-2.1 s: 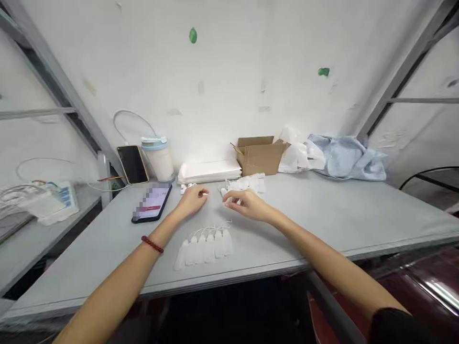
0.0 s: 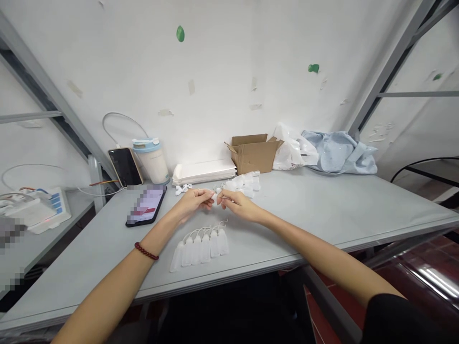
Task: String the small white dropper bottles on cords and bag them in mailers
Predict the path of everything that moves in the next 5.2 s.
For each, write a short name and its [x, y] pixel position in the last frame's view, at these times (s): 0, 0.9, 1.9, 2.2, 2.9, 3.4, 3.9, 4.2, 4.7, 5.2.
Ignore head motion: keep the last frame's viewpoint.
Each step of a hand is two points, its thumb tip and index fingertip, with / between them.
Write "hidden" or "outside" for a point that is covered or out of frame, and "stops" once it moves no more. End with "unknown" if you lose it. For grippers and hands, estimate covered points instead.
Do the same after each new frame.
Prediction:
small white dropper bottle: [220, 197] [224, 193] [221, 194] [223, 194] [223, 192] [240, 178] [238, 181] hidden hidden hidden
small white dropper bottle: [223, 243] [223, 243] [223, 243] [223, 243] [223, 243] [223, 243] [223, 243] [223, 243] [224, 243] [230, 229]
small white bottle cap: hidden hidden hidden hidden hidden hidden hidden [189, 195] [201, 198] [206, 197]
left hand: [217, 192]/[215, 200] [219, 195]/[219, 196] [219, 192]/[214, 205] [219, 193]/[216, 202] [219, 194]/[217, 203] [179, 191]/[183, 187] [181, 197]/[184, 194] [188, 199]/[189, 195] [205, 201]/[202, 197] [209, 200]/[208, 196]
right hand: [224, 200]/[218, 205] [224, 194]/[222, 193] [224, 194]/[220, 193] [225, 189]/[227, 198] [225, 187]/[226, 196] [238, 176]/[235, 171] [241, 177]/[236, 177] [231, 192]/[229, 196] [224, 241]/[240, 242] [227, 229]/[239, 232]

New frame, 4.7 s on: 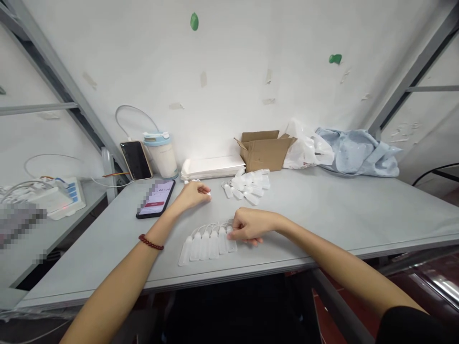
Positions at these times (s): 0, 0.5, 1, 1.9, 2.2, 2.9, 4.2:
small white dropper bottle: [232, 241] [238, 227] [228, 199] [231, 191] stops
small white bottle cap: [209, 194] [214, 193] [220, 192] [225, 189] stops
left hand: [213, 197]/[210, 193] [218, 196]/[216, 192] [222, 196]/[222, 191] [227, 194]/[225, 193] [226, 194]/[226, 198] [231, 197]/[227, 199] [229, 193]/[225, 202]
right hand: [232, 238]/[249, 241] [235, 226]/[248, 230] [226, 204]/[233, 210] [231, 187]/[238, 200] [230, 189]/[240, 201] [230, 185]/[240, 198] [233, 185]/[237, 195]

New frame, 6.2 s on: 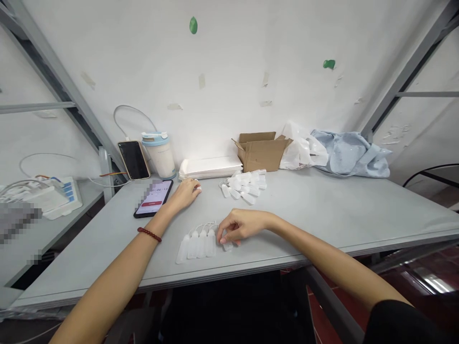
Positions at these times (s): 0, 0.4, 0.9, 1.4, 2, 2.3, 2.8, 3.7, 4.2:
small white dropper bottle: [224, 241] [230, 210] [224, 201] [227, 194] [231, 194] [229, 193] [230, 194] [228, 190] [229, 190]
small white bottle cap: [199, 188] [213, 190] [218, 191] [218, 189] [222, 191] [221, 192] [223, 193] stops
left hand: [201, 189]/[201, 189] [217, 192]/[214, 193] [219, 193]/[221, 196] [220, 191]/[221, 194] [225, 193]/[224, 195] [225, 190]/[221, 202] [228, 193]/[223, 203] [227, 191]/[224, 200] [227, 189]/[224, 199]
right hand: [223, 244]/[218, 246] [227, 212]/[225, 214] [228, 210]/[225, 210] [228, 195]/[233, 194] [232, 192]/[235, 190] [232, 190]/[235, 190] [232, 191]/[236, 190] [231, 187]/[235, 197] [230, 184]/[236, 195]

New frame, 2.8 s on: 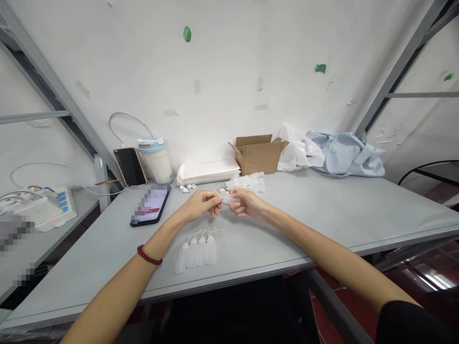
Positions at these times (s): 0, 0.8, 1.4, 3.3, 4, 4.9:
small white dropper bottle: [229, 199] [227, 195] [228, 195] [241, 179] hidden hidden
small white dropper bottle: [210, 251] [210, 251] [210, 251] [210, 251] [210, 251] [221, 223]
right hand: [230, 196]/[234, 194] [229, 191]/[234, 201] [228, 188]/[234, 199] [241, 177]/[237, 169] [218, 228]/[211, 230] [220, 220]/[217, 223]

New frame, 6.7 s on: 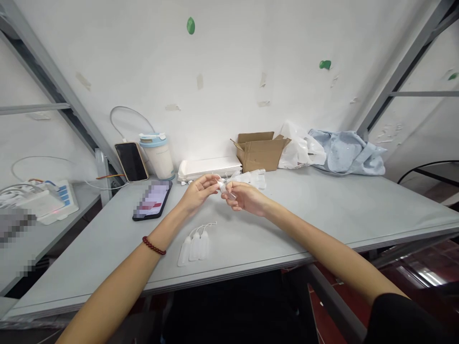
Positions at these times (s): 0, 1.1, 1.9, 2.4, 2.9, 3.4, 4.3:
small white bottle cap: [219, 183] [221, 189] [222, 190] [221, 189] [224, 192] stops
left hand: [221, 186]/[220, 180] [224, 192]/[223, 191] [226, 188]/[222, 197] [225, 187]/[223, 199] [228, 189]/[223, 202] [229, 197]/[225, 204] [228, 195]/[222, 206]

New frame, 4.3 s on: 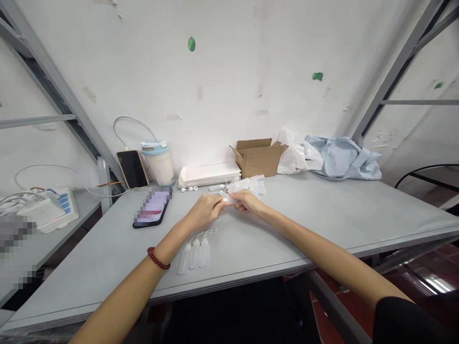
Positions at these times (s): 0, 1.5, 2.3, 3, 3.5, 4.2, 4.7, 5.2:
small white dropper bottle: [204, 253] [203, 253] [224, 195] [219, 197] [222, 197] [225, 198] stops
small white bottle cap: hidden [203, 200] [206, 192] [213, 193] [217, 191] [217, 197] stops
left hand: [228, 202]/[222, 213] [208, 200]/[203, 203] [208, 191]/[208, 192] [216, 188]/[217, 189] [217, 190]/[218, 190] [222, 196]/[219, 195] [221, 194]/[219, 200] [223, 195]/[220, 205]
right hand: [227, 191]/[233, 205] [213, 257]/[202, 247] [221, 208]/[217, 201] [219, 210]/[216, 205] [222, 203]/[227, 202] [227, 192]/[231, 196] [227, 192]/[230, 195] [224, 201]/[226, 196]

